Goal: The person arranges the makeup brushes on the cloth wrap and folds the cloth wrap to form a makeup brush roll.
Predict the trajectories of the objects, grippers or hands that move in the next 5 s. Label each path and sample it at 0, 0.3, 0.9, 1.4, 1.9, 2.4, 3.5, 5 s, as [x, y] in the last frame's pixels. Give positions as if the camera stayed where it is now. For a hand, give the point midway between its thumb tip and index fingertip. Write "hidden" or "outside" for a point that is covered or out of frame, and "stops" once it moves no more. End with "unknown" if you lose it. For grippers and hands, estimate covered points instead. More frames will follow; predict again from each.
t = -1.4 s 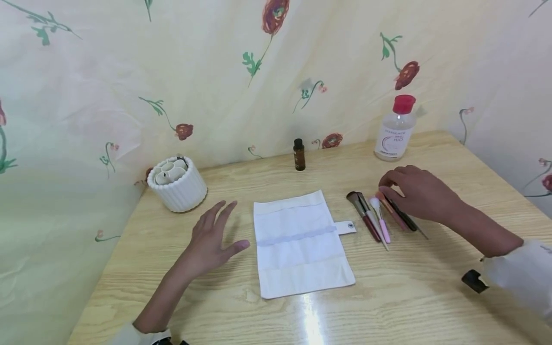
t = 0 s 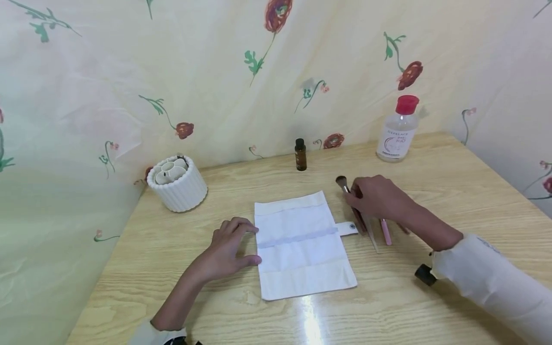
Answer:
maroon-handled powder brush: [352, 202] [328, 195] [277, 207] [262, 221] [265, 243] [268, 250] stops
cream-handled brush with dark bristles: [369, 228] [369, 228] [369, 228] [369, 228] [369, 228] [369, 228] [355, 225] [313, 187]
right hand: [360, 200] [334, 190] [284, 190] [269, 204] [270, 221] [271, 232] [350, 207] [325, 160]

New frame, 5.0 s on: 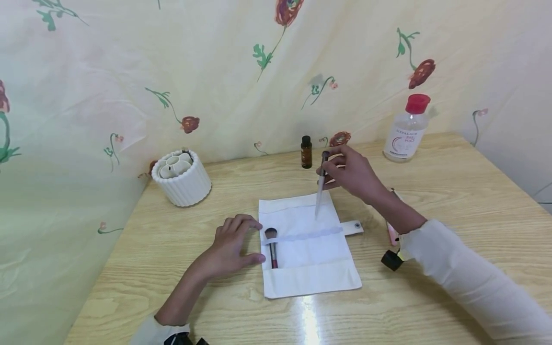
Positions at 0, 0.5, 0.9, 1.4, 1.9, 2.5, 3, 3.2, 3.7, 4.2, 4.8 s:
cream-handled brush with dark bristles: [321, 186] [296, 201] [294, 205] [290, 226] [289, 246] stops
light pink brush with white bristles: [391, 227] [391, 227] [391, 227] [391, 227] [391, 227] [391, 227] [391, 227] [389, 225] [369, 208] [330, 192] [302, 210]
right hand: [333, 159] [309, 178] [307, 182] [298, 202] [296, 224] [339, 197] [385, 206] [387, 212] [368, 194] [337, 180] [310, 197]

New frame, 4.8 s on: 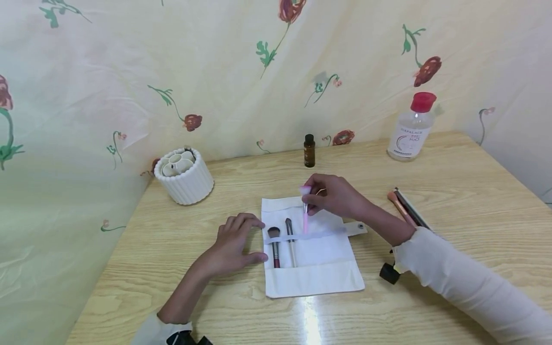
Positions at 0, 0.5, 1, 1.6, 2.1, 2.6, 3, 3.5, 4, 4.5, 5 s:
light pink brush with white bristles: [305, 210] [305, 237] [307, 247] stops
rose-pink brush with orange bristles: [403, 212] [403, 212] [403, 212] [403, 212] [403, 212] [408, 213] [392, 209] [360, 189] [324, 201] [315, 220] [320, 241]
right hand: [314, 197] [311, 220] [313, 232] [336, 209] [401, 199] [406, 207] [394, 204] [362, 182] [331, 186] [320, 206] [324, 223]

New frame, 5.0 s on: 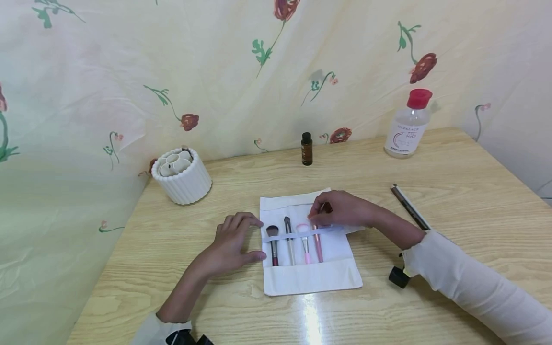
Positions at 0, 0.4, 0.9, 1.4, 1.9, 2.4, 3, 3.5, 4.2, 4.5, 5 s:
black makeup brush: [409, 209] [409, 209] [409, 209] [413, 212] [398, 205] [349, 187] [321, 206] [325, 228] [329, 240] stops
right hand: [321, 220] [328, 214] [379, 187] [409, 197] [400, 197] [355, 175] [327, 189] [329, 209] [334, 216] [362, 192] [411, 194]

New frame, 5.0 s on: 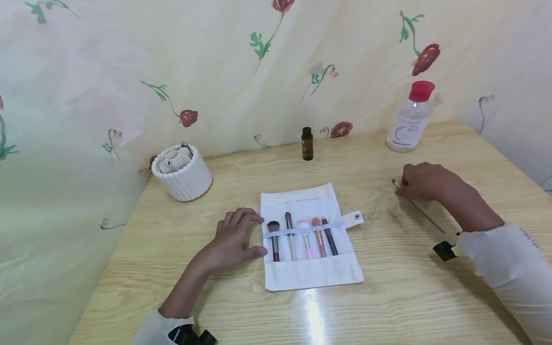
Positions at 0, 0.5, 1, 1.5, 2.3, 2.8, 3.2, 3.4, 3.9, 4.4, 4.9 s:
white cloth brush wrap: [307, 236] [307, 236] [307, 236] [307, 236] [307, 236] [307, 236] [307, 236] [307, 236] [304, 235] [309, 232] [309, 212]
thin white makeup brush: [419, 206] [391, 184] [348, 176] [327, 191] [341, 226] [336, 232] [293, 186] stops
left hand: [274, 236] [273, 237] [273, 235] [271, 233] [275, 235] [273, 234] [276, 235] [275, 235] [270, 220] [268, 214] [267, 230]
right hand: [413, 189] [392, 174] [360, 151] [341, 166] [341, 203] [342, 210] [337, 208] [329, 227] [302, 284] [312, 277] [343, 243]

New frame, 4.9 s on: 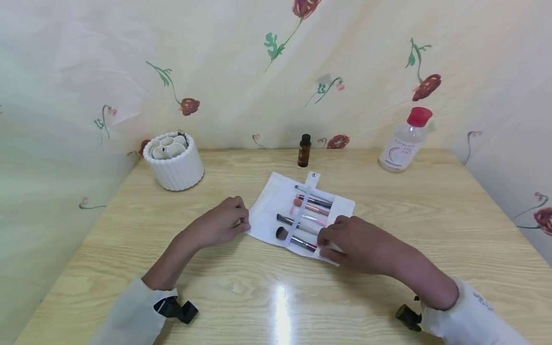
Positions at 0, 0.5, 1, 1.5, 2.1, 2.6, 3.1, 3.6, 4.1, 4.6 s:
left hand: [256, 231] [262, 261] [261, 258] [263, 252] [265, 241] [265, 240] [267, 240] [264, 249] [266, 234] [267, 230]
right hand: [331, 252] [344, 248] [345, 248] [345, 244] [344, 237] [348, 237] [347, 242] [347, 242] [346, 235] [345, 231]

